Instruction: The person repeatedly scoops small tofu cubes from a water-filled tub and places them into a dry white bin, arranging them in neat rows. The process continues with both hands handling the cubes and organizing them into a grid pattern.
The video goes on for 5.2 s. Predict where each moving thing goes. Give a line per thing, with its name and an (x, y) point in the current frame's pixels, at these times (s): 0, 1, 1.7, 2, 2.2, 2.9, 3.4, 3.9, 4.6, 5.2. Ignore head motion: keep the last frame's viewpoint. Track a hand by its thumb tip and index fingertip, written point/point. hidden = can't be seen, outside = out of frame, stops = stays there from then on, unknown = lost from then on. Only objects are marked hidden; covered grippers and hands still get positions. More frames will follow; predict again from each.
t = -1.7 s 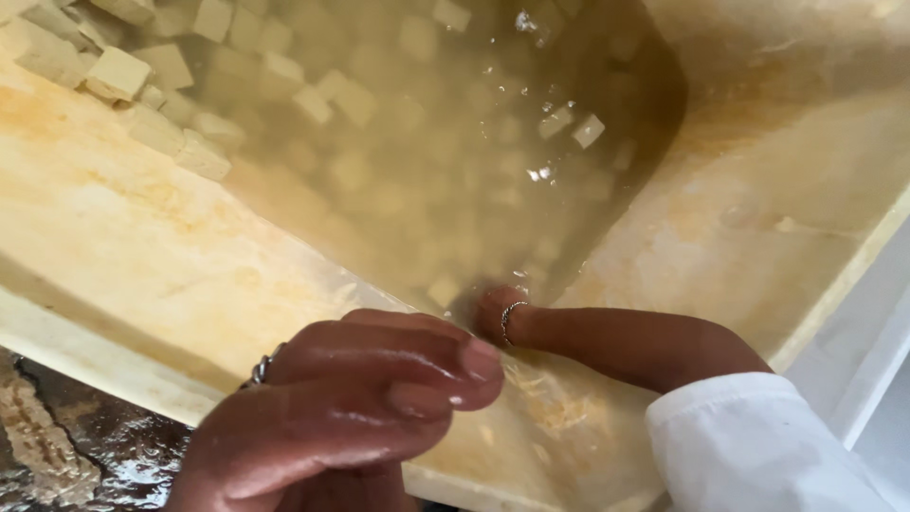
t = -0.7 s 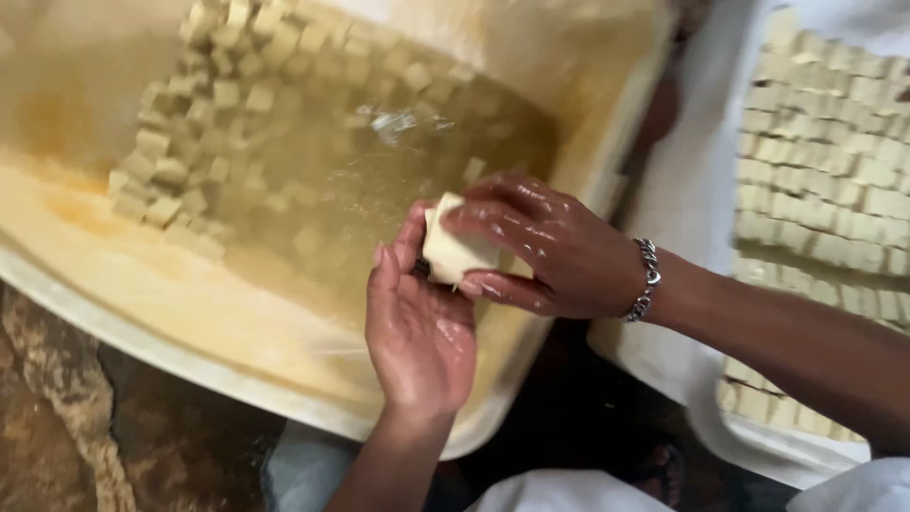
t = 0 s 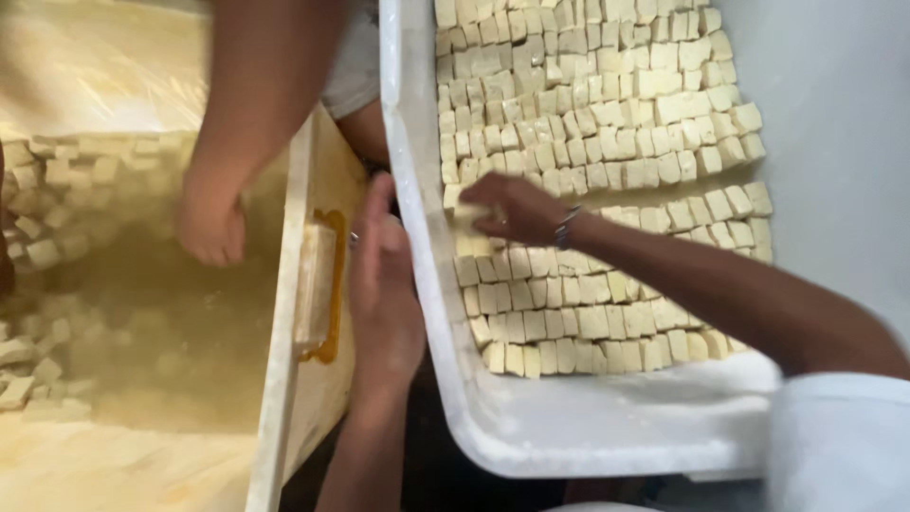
left hand: (392, 236)/(382, 183) (504, 221)/(488, 216) (485, 247)/(475, 243) (482, 257)/(474, 250) (471, 258)/(470, 255) (562, 243)/(564, 238) (664, 227)/(675, 220) (676, 235)/(676, 227) (671, 212)/(670, 213) (585, 190)/(596, 185)
right hand: (468, 228)/(455, 201) (508, 237)/(503, 237) (490, 238)/(480, 233) (495, 260)/(493, 261) (484, 259)/(486, 260) (586, 233)/(585, 235) (686, 222)/(670, 218) (701, 222)/(682, 214) (697, 197)/(703, 200) (621, 170)/(619, 173)

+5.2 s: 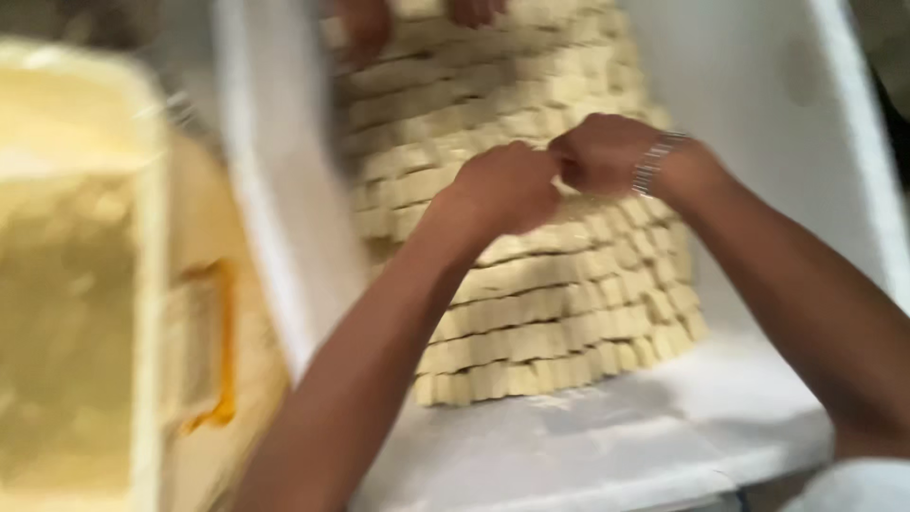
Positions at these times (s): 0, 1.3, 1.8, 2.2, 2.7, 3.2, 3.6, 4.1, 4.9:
stack of pale tofu cubes: hidden hidden hidden hidden hidden hidden (138, 335) (136, 325) (54, 302)
left hand: (538, 195)/(549, 187) outside outside outside outside outside outside outside outside
right hand: (575, 170)/(570, 171) (324, 289)/(329, 282) (281, 356)/(271, 353) (264, 368)/(251, 370) (319, 368)/(311, 379) (287, 360)/(273, 367) (149, 350)/(132, 333) (155, 341)/(125, 321) (64, 316)/(40, 287)

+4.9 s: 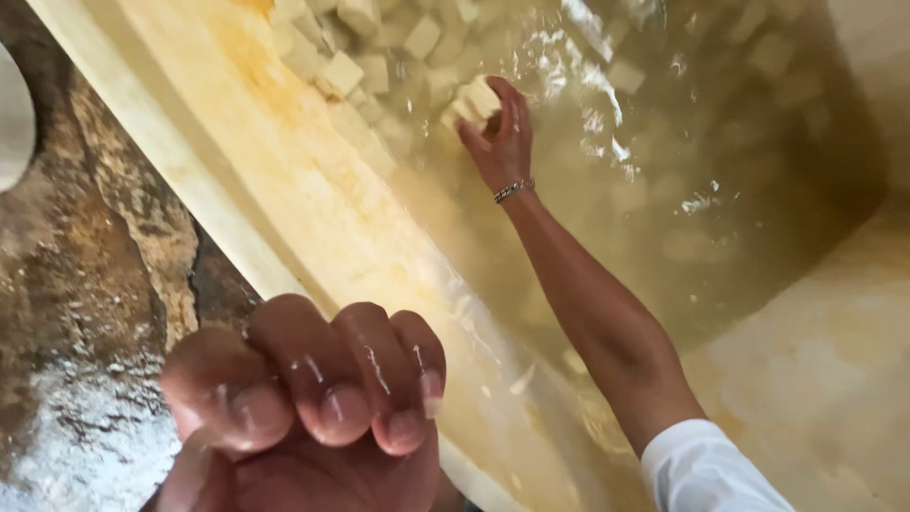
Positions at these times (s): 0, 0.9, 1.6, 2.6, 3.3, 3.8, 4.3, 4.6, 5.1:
stack of pale tofu cubes: (473, 105) (435, 152) (424, 166) (423, 147) (468, 126) outside outside outside outside
left hand: (193, 430)/(267, 448) outside (259, 475)/(314, 508) (270, 491)/outside outside/(317, 453) outside outside outside outside
right hand: (459, 124)/(486, 83) (427, 172)/(454, 124) (429, 192)/(411, 154) (415, 177)/(414, 139) (438, 175)/(499, 78) outside outside outside outside

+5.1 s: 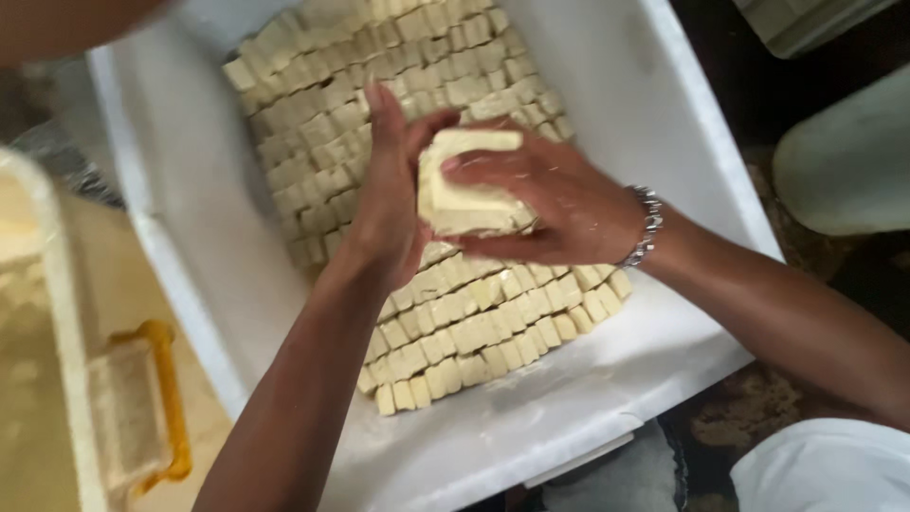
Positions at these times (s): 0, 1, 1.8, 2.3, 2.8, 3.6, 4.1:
stack of pale tofu cubes: (472, 182) (554, 74) (559, 129) (550, 168) (561, 183) (591, 166) (578, 179)
left hand: (372, 98)/(463, 114) (521, 140)/(526, 138) (602, 201)/(591, 187) (608, 212)/(582, 199) (625, 215)/(593, 181) (579, 200)/(568, 183) (562, 205)/(545, 180)
right hand: (476, 253)/(462, 177) (549, 118)/(564, 17) (554, 166)/(562, 78) (571, 173)/(527, 167) (582, 194)/(537, 192) (610, 162)/(560, 157) (602, 192)/(601, 175)

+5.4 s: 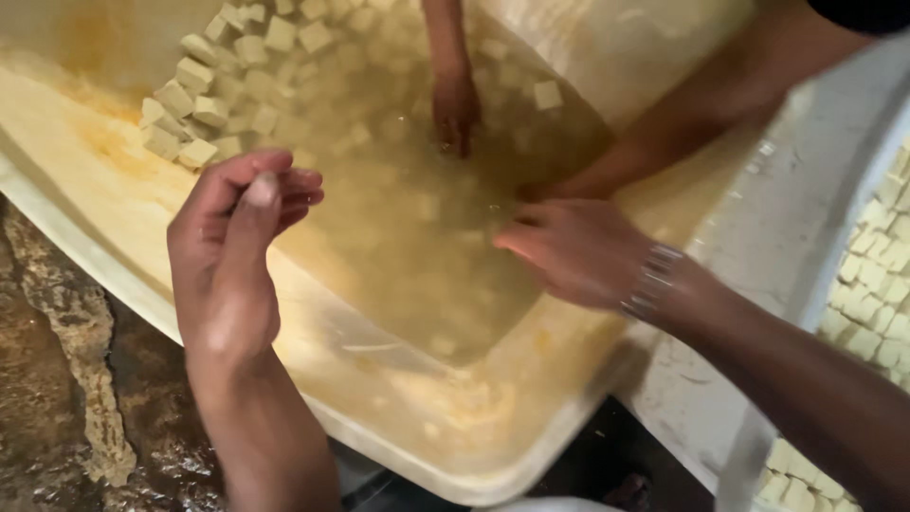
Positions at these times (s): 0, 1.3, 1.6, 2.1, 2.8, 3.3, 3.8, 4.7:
small stack of pale tofu cubes: hidden hidden hidden (326, 220) (412, 211) (448, 209) (479, 207) (484, 210)
left hand: (267, 185)/(284, 163) (39, 176)/(86, 154) (34, 172)/(96, 154) (57, 178)/(105, 156) (408, 104)/(406, 94) (445, 187)/(447, 185) (438, 230)/(436, 232) (449, 244)/(450, 244)
right hand: (536, 258)/(507, 245) (383, 247)/(388, 238) (393, 238)/(384, 231) (325, 241)/(317, 220) (429, 212)/(414, 203) (492, 208)/(502, 189) (473, 224)/(483, 202) (477, 211)/(490, 195)

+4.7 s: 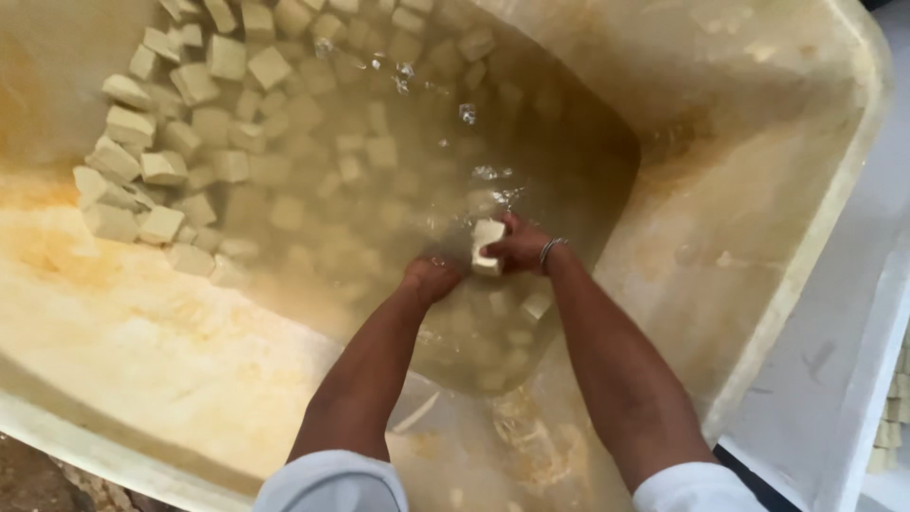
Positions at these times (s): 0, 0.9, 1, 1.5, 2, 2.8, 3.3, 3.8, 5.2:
small stack of pale tofu cubes: (488, 246) outside outside outside outside hidden hidden hidden hidden
pair of pale tofu cubes: hidden (724, 287) outside outside outside outside (897, 261) (878, 271) hidden
left hand: (449, 276)/(449, 273) (754, 235)/(746, 214) outside outside outside outside (898, 257)/(888, 241) (884, 265)/(879, 251) outside
right hand: (483, 253)/(490, 223) outside outside outside outside outside (906, 274)/(905, 277) (882, 288)/(877, 284) (896, 302)/(887, 279)

